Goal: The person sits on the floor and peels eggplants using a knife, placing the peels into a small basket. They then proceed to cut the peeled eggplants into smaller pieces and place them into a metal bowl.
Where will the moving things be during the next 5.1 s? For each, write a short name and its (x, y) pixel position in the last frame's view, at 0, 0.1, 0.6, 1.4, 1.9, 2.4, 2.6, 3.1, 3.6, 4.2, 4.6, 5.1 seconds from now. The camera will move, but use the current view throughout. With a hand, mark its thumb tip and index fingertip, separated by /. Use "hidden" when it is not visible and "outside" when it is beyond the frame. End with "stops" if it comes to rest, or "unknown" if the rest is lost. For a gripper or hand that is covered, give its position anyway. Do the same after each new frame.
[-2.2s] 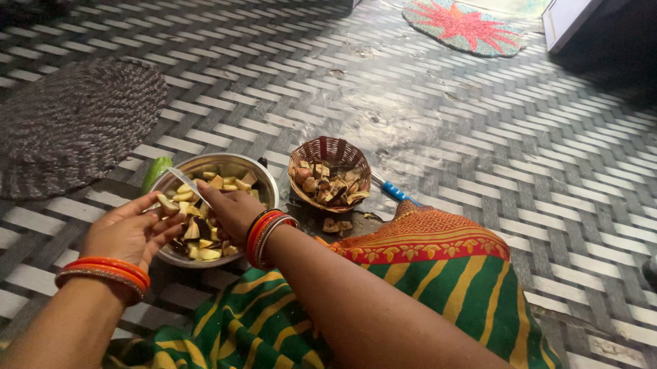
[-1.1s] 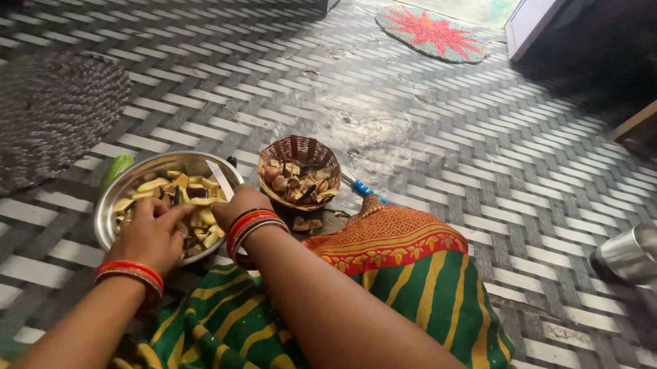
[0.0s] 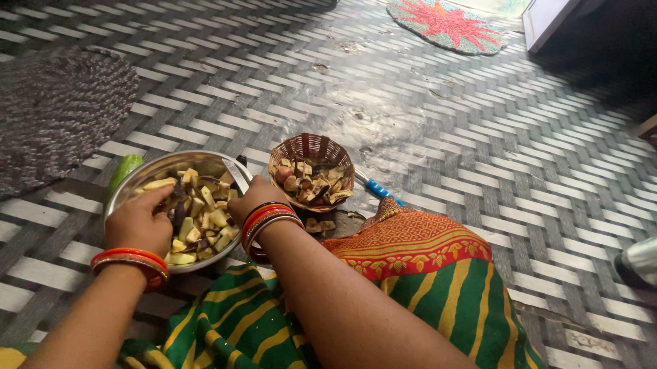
steel-bladed kitchen knife: (238, 178) (239, 177) (252, 148) (311, 124) (307, 121) (298, 139) (292, 144) (281, 147) (269, 159) (269, 151) (270, 151) (265, 153)
small wicker basket of peels: (311, 172) (311, 172) (311, 172) (289, 170) (290, 161) (302, 145) (312, 144) (330, 148) stops
dark purple eggplant end piece: (241, 161) (241, 161) (241, 161) (241, 161) (241, 161) (241, 161) (241, 161) (253, 155) (253, 174) (241, 219) (245, 223) (269, 222)
small eggplant wedge: hidden hidden (246, 217) (246, 217) (246, 217) (246, 217) (246, 217) (246, 217) (246, 217) (246, 217) (254, 220) (272, 205)
left hand: (159, 215)/(168, 187) (171, 212)/(183, 186) (196, 192)/(207, 175) (273, 200)/(255, 185) (280, 195)/(267, 184) (256, 193)/(236, 176) (245, 198)/(218, 178) (237, 185)/(231, 161) (217, 181)/(229, 183) (202, 206)/(219, 202) (235, 235)/(219, 215) (228, 207)/(236, 211)
right hand: (235, 205)/(255, 193) (235, 204)/(256, 192) (239, 180)/(265, 171) (296, 146)/(311, 154) (291, 141)/(306, 152) (284, 160)/(302, 168) (279, 164)/(301, 165) (270, 171)/(291, 168) (259, 180)/(273, 185) (263, 179)/(280, 185) (260, 174)/(278, 183) (259, 178)/(279, 191)

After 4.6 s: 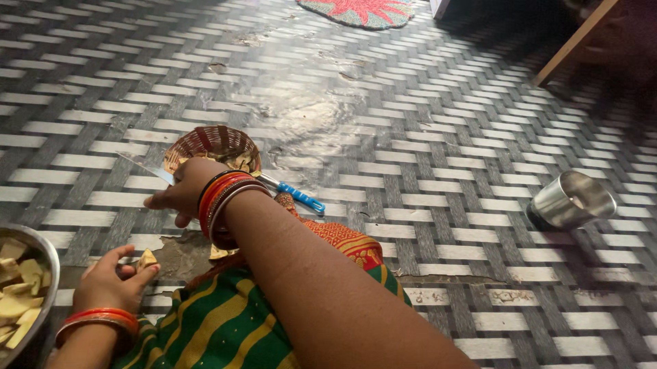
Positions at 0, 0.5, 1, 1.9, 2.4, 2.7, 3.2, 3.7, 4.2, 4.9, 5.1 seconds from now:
steel-bladed kitchen knife: (159, 173) (154, 177) (213, 140) (152, 155) (108, 176) (74, 194) (22, 187) (69, 182) (51, 218) (37, 217) (40, 212)
dark purple eggplant end piece: (126, 272) (142, 270) (197, 196) (137, 233) (73, 272) outside outside outside outside outside outside
small eggplant wedge: (147, 260) (155, 242) (201, 181) (145, 219) (80, 262) outside outside hidden hidden hidden hidden
left hand: (154, 271)/(131, 252) (134, 244)/(147, 246) (188, 185)/(190, 190) (155, 190)/(163, 186) (112, 203)/(121, 207) (74, 237)/(89, 228) outside/(9, 250) (35, 251)/(55, 242) (23, 254)/(42, 247) (34, 260)/(54, 245) (32, 254)/(52, 237)
right hand: (148, 204)/(181, 207) (151, 208)/(186, 216) (197, 162)/(221, 169) (161, 204)/(165, 190) (134, 228)/(155, 204) (93, 257)/(98, 223) (21, 252)/(35, 238) (56, 235)/(71, 237) (46, 248)/(108, 269) (40, 255)/(107, 270) (39, 242)/(96, 277)

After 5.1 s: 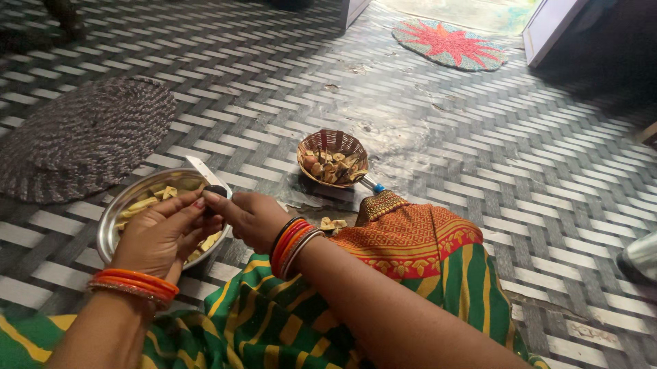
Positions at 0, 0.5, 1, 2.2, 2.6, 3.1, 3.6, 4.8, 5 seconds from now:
steel-bladed kitchen knife: (208, 175) (195, 178) (205, 182) (192, 191) (200, 192) (210, 186) (236, 168) (228, 175) (228, 176)
dark purple eggplant end piece: (214, 197) (214, 194) (224, 198) (211, 215) (212, 209) (222, 202) (244, 190) (227, 195) (225, 194)
left hand: (199, 203)/(208, 195) (198, 202)/(208, 192) (211, 210)/(220, 199) (205, 210)/(221, 193) (211, 209)/(226, 195) (218, 198)/(224, 199) (233, 186)/(241, 183) (240, 198)/(237, 183) (233, 201)/(232, 188)
right hand: (208, 195)/(227, 231) (211, 194)/(214, 216) (215, 200)/(230, 222) (208, 198)/(234, 239) (214, 192)/(233, 233) (227, 181)/(240, 225) (251, 175)/(264, 199) (238, 184)/(259, 218) (237, 180)/(253, 214)

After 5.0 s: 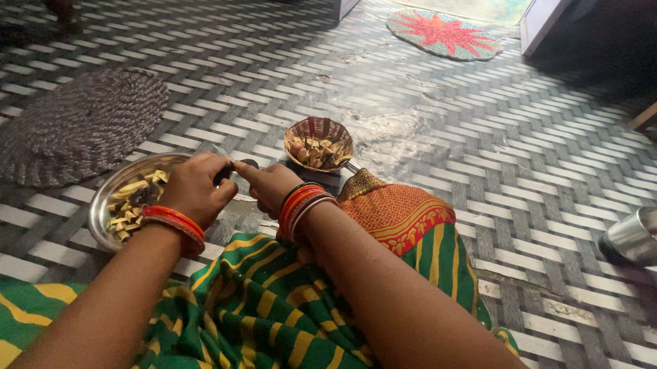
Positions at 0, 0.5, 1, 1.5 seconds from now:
steel-bladed kitchen knife: (226, 157) (228, 169) (238, 156) (296, 95)
left hand: (230, 181)/(230, 169) (214, 175)/(238, 160) (230, 172)/(241, 170) (230, 173)/(231, 169)
right hand: (234, 161)/(250, 194) (232, 161)/(253, 192) (241, 157)/(267, 186) (295, 106)/(303, 135)

